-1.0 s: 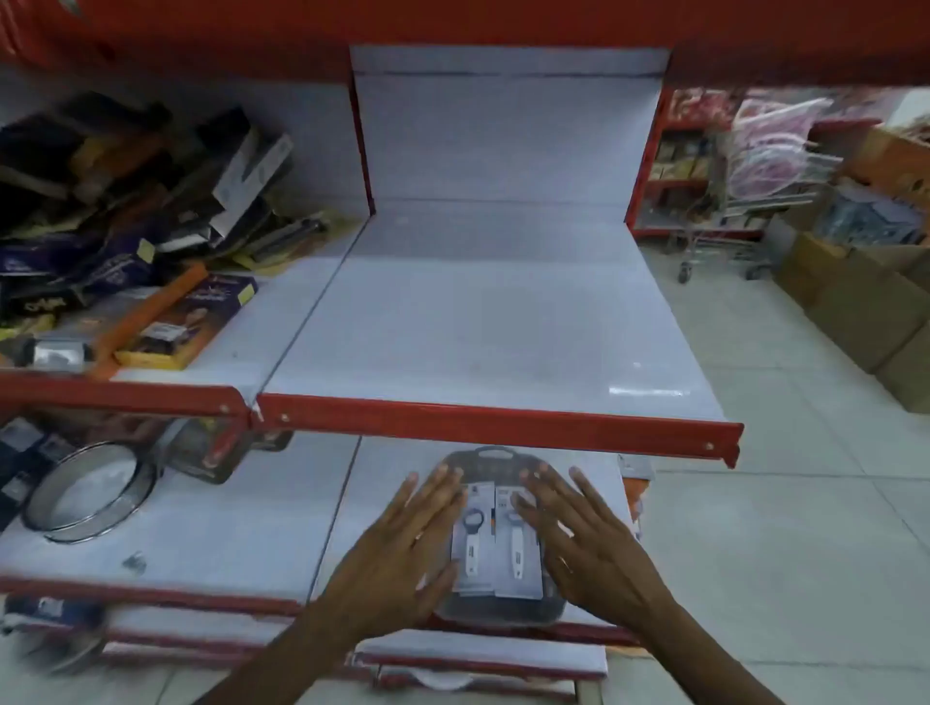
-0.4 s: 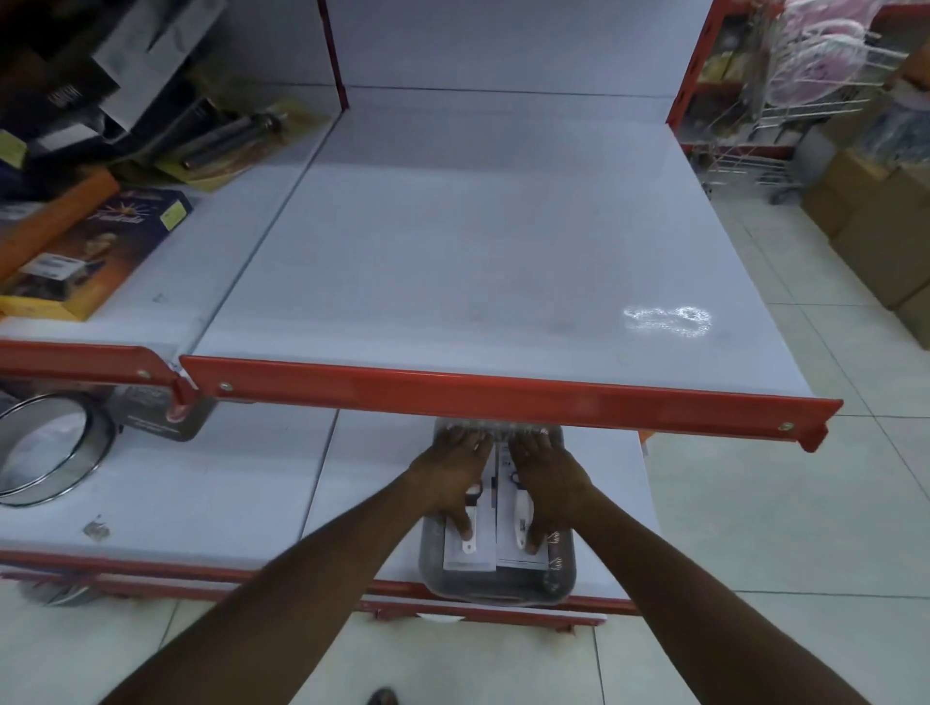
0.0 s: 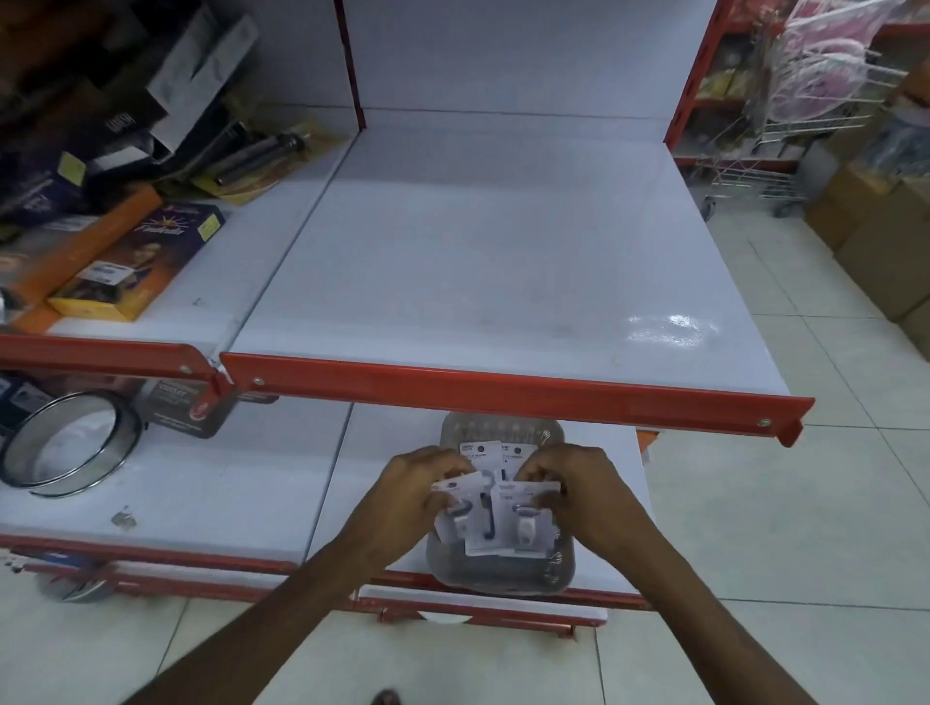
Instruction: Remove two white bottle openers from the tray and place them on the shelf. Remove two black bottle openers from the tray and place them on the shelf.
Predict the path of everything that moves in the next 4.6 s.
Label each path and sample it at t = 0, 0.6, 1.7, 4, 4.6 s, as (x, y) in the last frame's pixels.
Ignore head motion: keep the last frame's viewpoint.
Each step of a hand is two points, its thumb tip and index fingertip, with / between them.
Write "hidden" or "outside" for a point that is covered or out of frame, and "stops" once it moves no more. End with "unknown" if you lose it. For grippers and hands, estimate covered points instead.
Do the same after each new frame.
white bottle opener in card pack: (464, 507) (397, 278) (424, 312) (432, 321) (432, 321)
white bottle opener in card pack: (525, 516) (522, 266) (498, 314) (502, 334) (502, 334)
black bottle opener in card pack: hidden (478, 521) (478, 521) (486, 514) (441, 449)
black bottle opener in card pack: hidden (522, 521) (522, 521) (522, 518) (555, 435)
left hand: (459, 494)/(470, 468) (396, 168)/(396, 123) (419, 362)/(439, 278) (485, 532)/(488, 422) (426, 398)/(402, 361)
right hand: (531, 493)/(518, 483) (557, 165)/(556, 120) (496, 356)/(493, 284) (524, 509)/(521, 426) (585, 404)/(591, 379)

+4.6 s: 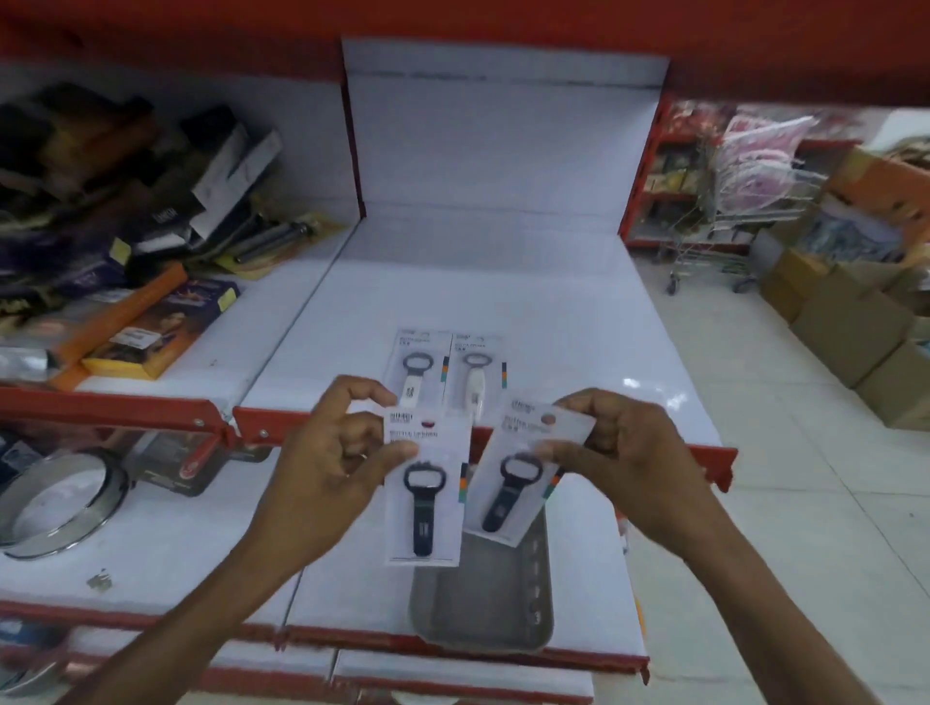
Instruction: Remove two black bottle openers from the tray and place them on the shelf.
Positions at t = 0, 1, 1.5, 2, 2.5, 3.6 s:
black bottle opener in card pack: (424, 490) (532, 373) (534, 373) (536, 386) stops
black bottle opener in card pack: (517, 475) (590, 372) (603, 375) (603, 392) (602, 393) (586, 386)
left hand: (412, 446)/(394, 413) (548, 370)/(535, 315) (546, 402)/(542, 344) (548, 421)/(546, 357) (549, 427)/(544, 363) (478, 431)/(487, 357)
right hand: (543, 451)/(547, 429) (581, 331)/(597, 304) (588, 387)/(594, 356) (588, 413)/(588, 365) (582, 412)/(583, 368) (540, 414)/(530, 368)

